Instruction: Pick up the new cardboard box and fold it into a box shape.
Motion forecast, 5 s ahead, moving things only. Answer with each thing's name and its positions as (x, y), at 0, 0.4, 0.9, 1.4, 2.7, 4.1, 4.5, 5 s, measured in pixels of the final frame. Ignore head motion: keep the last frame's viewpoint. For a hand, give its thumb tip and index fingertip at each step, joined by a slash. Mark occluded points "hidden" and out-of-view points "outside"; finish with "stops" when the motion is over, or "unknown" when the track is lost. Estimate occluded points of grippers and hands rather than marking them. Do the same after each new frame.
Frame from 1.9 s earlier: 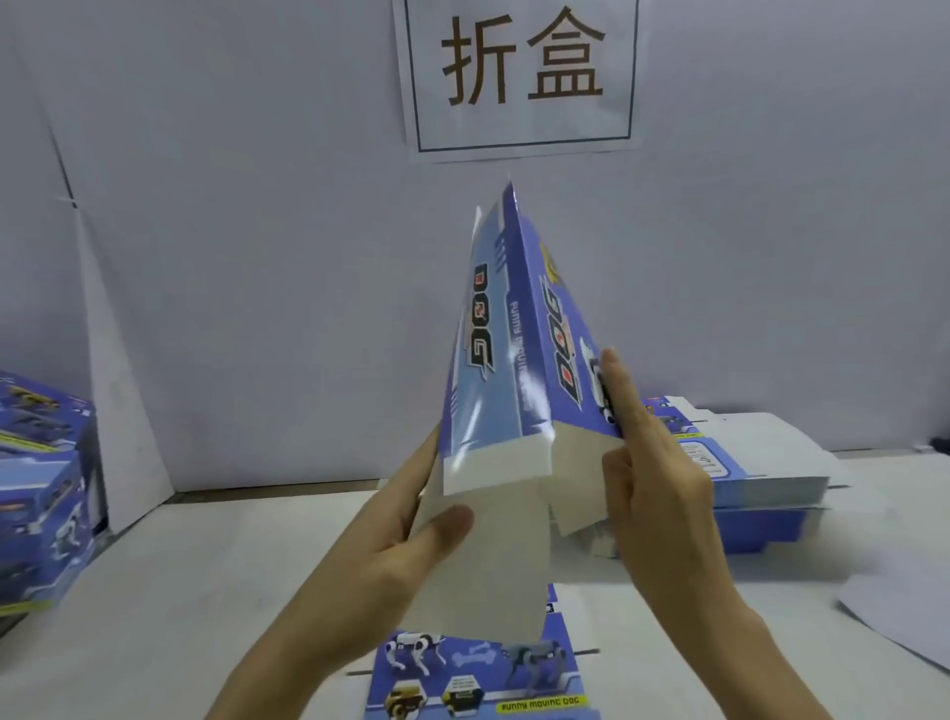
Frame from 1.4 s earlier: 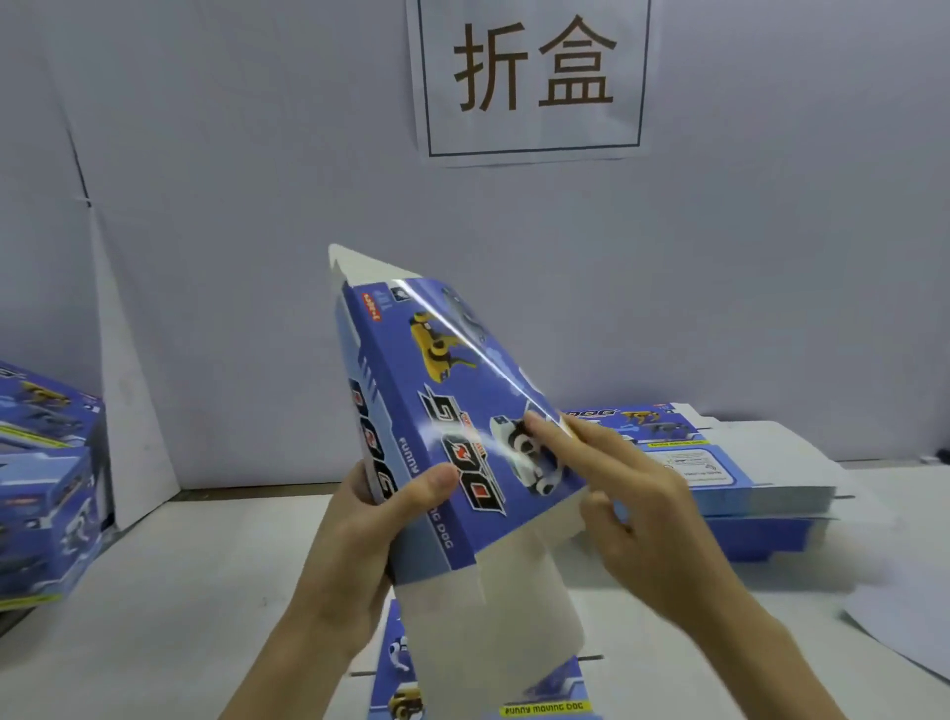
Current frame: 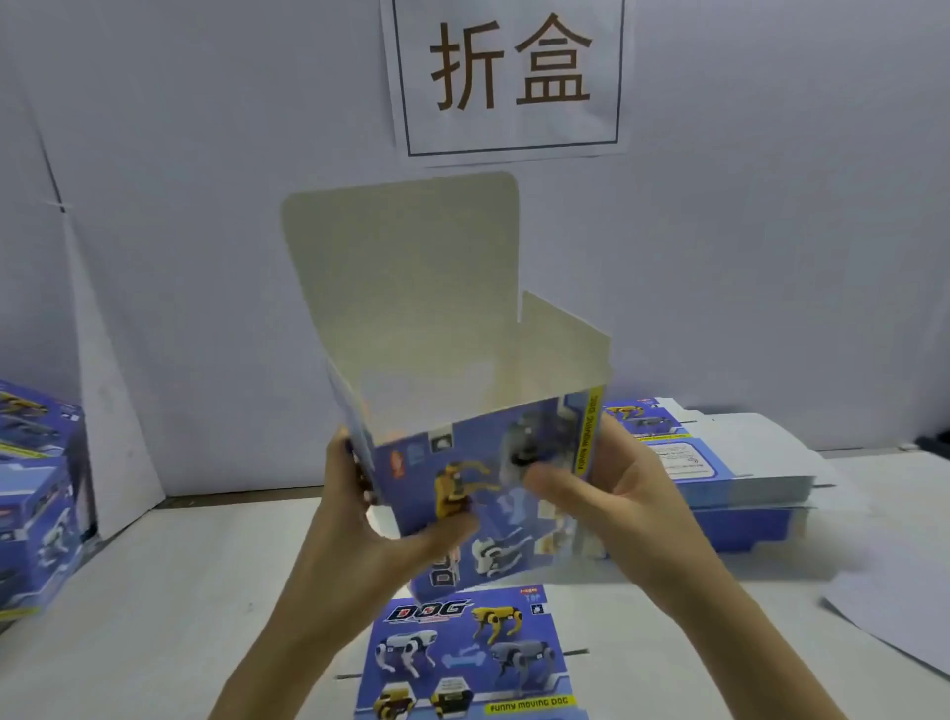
blue robot dog cardboard box: (468, 423) (524, 459) (488, 482) (499, 486) (471, 456) (439, 475) (414, 486) (430, 481)
left hand: (472, 536)/(407, 427) (491, 588)/(441, 440) (461, 570)/(424, 413) (492, 560)/(449, 406) (475, 586)/(354, 370) (469, 585)/(417, 399) (485, 581)/(429, 396) (498, 586)/(434, 389)
right hand: (520, 470)/(523, 427) (588, 431)/(552, 397) (542, 474)/(526, 492) (563, 449)/(583, 500) (663, 372)/(629, 357) (626, 393)/(599, 390) (524, 428)/(502, 365) (450, 543)/(462, 385)

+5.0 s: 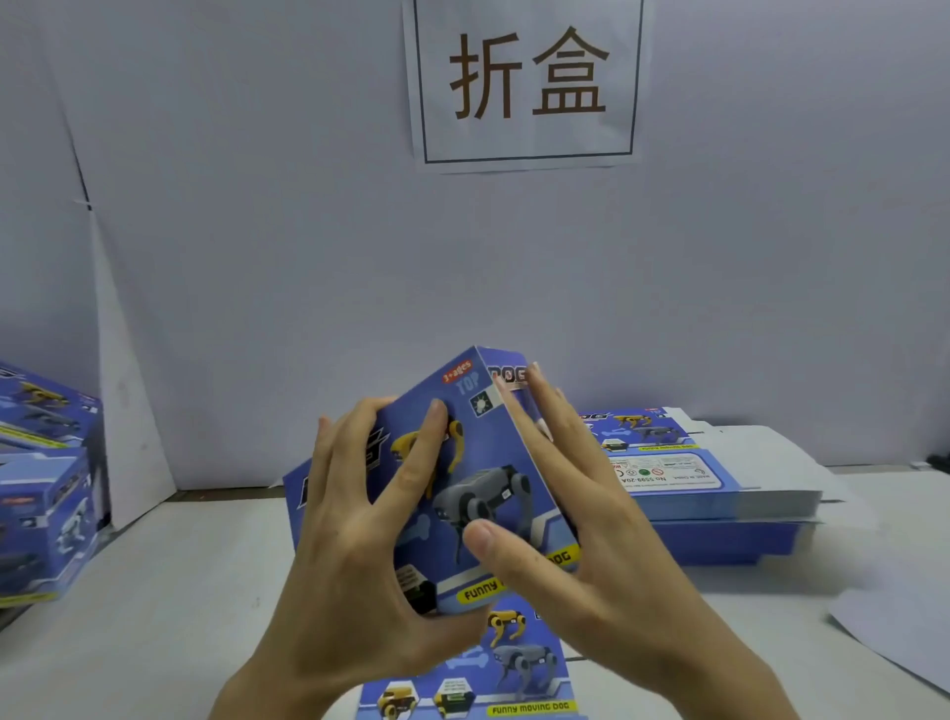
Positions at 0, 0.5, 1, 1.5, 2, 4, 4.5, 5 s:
blue robot dog cardboard box: (442, 482) (477, 511) (476, 517) (456, 496) (441, 490) (513, 472) (529, 424) (500, 467)
left hand: (505, 588)/(448, 393) (523, 622)/(465, 414) (526, 638)/(482, 418) (518, 612)/(455, 385) (518, 606)/(455, 383) (435, 549)/(421, 424) (506, 535)/(415, 392) (400, 483)/(419, 459)
right hand: (462, 543)/(477, 390) (510, 514)/(497, 443) (579, 524)/(549, 416) (582, 432)/(549, 352) (509, 501)/(513, 363) (646, 414)/(612, 415) (636, 413)/(613, 438) (593, 438)/(583, 458)

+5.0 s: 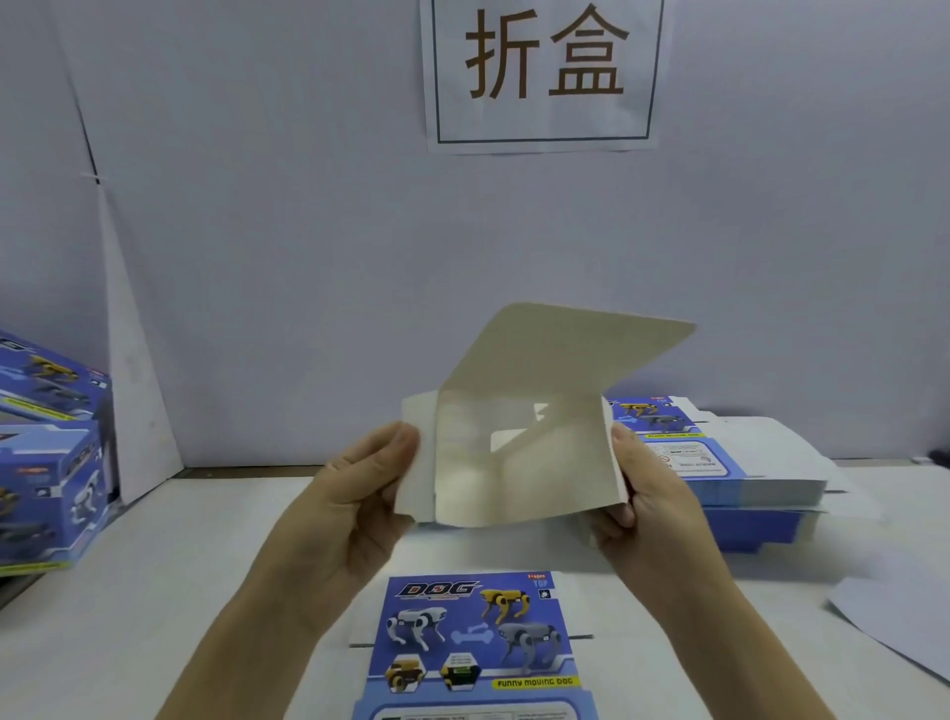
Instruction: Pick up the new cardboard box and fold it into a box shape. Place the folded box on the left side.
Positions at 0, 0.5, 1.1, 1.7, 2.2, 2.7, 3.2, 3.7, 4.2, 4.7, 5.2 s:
blue robot dog cardboard box: (517, 445) (478, 451) (488, 465) (479, 471) (468, 495) (299, 424) (202, 479) stops
blue robot dog cardboard box: (473, 658) (473, 658) (473, 658) (473, 658) (473, 658) (473, 658) (473, 658) (473, 658) (473, 658) (474, 693) (446, 649)
left hand: (422, 456)/(435, 436) (538, 549)/(385, 354) (498, 562)/(427, 370) (522, 581)/(474, 372) (512, 597)/(485, 406) (329, 491)/(353, 413) (391, 543)/(390, 496) (517, 666)/(495, 580) (511, 666)/(475, 546) (510, 666)/(480, 543) (471, 536)/(423, 497)
right hand: (606, 421)/(596, 440) (576, 429)/(540, 423) (699, 367)/(659, 360) (637, 406)/(620, 397) (646, 410)/(617, 386) (580, 480)/(570, 452) (600, 505)/(593, 454) (532, 554)/(513, 532) (512, 589)/(513, 562) (482, 602)/(500, 558) (510, 520)/(517, 452)

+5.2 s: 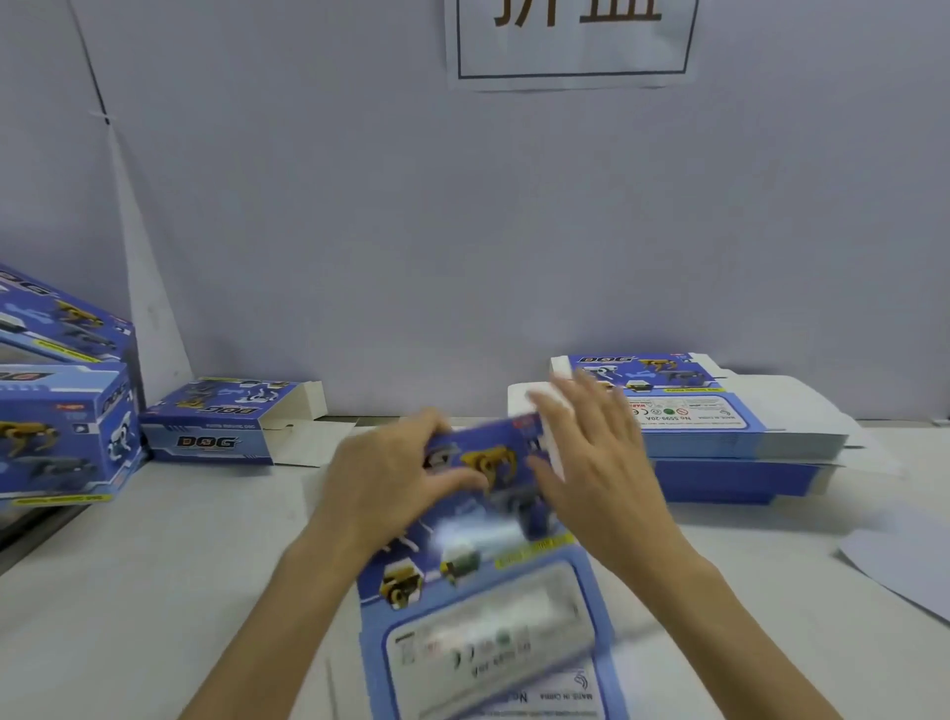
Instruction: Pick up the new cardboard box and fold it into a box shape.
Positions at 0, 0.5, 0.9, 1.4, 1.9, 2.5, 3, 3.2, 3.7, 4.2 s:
blue robot dog cardboard box: (475, 572) (521, 381) (539, 401) (564, 399) (534, 415) (537, 410) (574, 373) (567, 393) (574, 361) (566, 375)
left hand: (493, 477)/(446, 440) (397, 348)/(398, 365) (428, 367)/(432, 408) (508, 393)/(444, 325) (450, 393)/(433, 387) (458, 391)/(439, 366) (509, 485)/(463, 354) (504, 490)/(484, 365) (536, 451)/(462, 312) (485, 318)/(477, 334)
right hand: (531, 463)/(540, 399) (589, 387)/(601, 350) (592, 394)/(597, 351) (578, 396)/(574, 399) (591, 415)/(577, 390) (581, 405)/(582, 395) (690, 335)/(614, 327) (644, 356)/(592, 354) (636, 379)/(655, 434) (624, 377)/(644, 434)

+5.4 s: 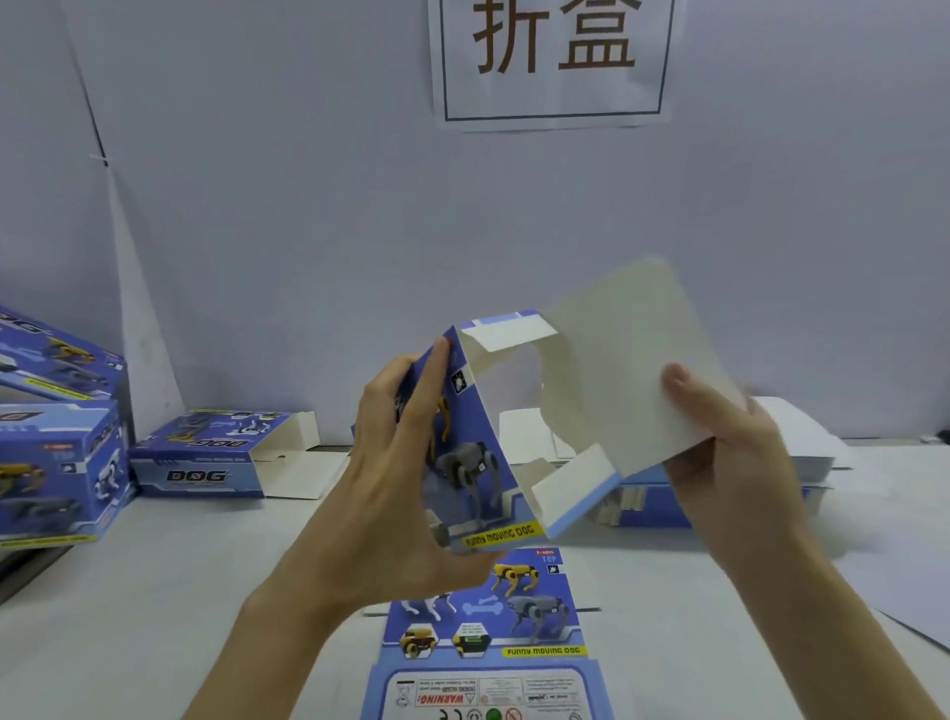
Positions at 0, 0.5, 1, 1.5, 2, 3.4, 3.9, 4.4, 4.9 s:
blue robot dog cardboard box: (505, 423) (455, 426) (452, 439) (455, 445) (443, 443) (521, 398) (432, 376) (510, 421) (541, 420)
left hand: (525, 537)/(439, 332) (493, 536)/(445, 324) (502, 539)/(470, 362) (534, 529)/(485, 364) (536, 529)/(480, 345) unknown
right hand: (675, 370)/(650, 360) (627, 385)/(624, 364) (665, 367)/(635, 343) (618, 377)/(592, 364) (539, 447)/(533, 337) (505, 462)/(588, 334) (588, 398)/(620, 345) (629, 391)/(587, 400) (624, 391)/(634, 377)

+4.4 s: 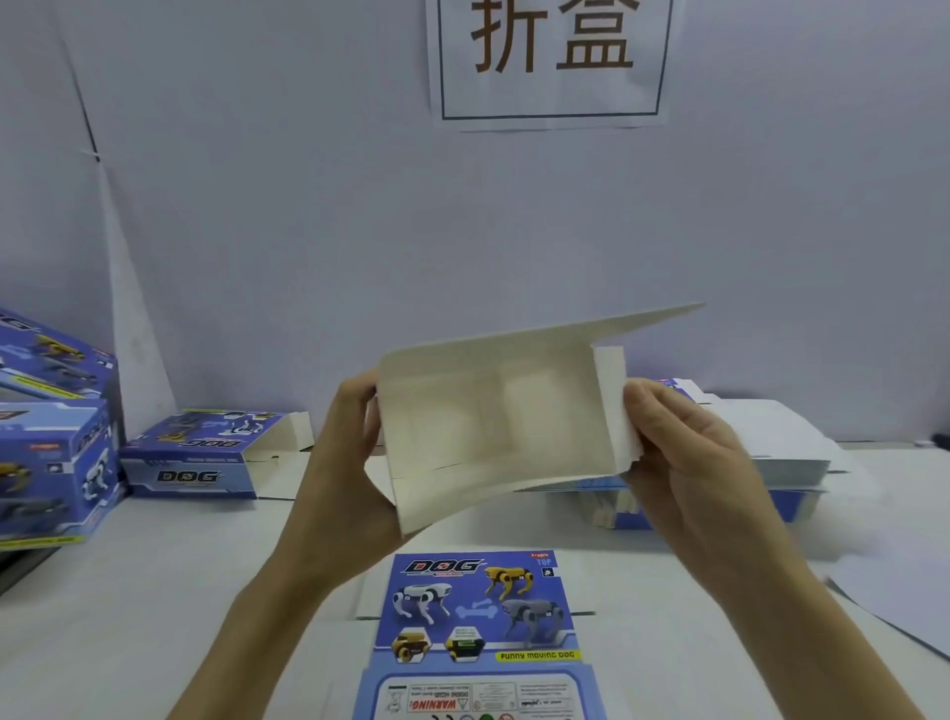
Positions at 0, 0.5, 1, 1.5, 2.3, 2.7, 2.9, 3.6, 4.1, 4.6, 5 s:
blue robot dog cardboard box: (505, 423) (536, 422) (524, 419) (496, 427) (487, 388) (504, 428) (510, 441) (525, 441) (530, 446) (510, 449) (444, 409)
left hand: (462, 496)/(424, 374) (485, 497)/(429, 354) (428, 411)/(422, 380) (359, 400)/(397, 385) (547, 527)/(422, 353) (518, 544)/(428, 342) (522, 565)/(446, 355) (520, 574)/(459, 350) (525, 572)/(462, 362) (521, 556)/(457, 357) (513, 455)/(355, 341)
right hand: (625, 393)/(583, 402) (620, 393)/(630, 380) (621, 398)/(611, 390) (613, 431)/(570, 419) (586, 430)/(542, 409) (647, 377)/(643, 348) (674, 373)/(668, 355) (669, 379)/(664, 361) (690, 376)/(686, 355) (680, 378)/(660, 362) (473, 569)/(519, 391)

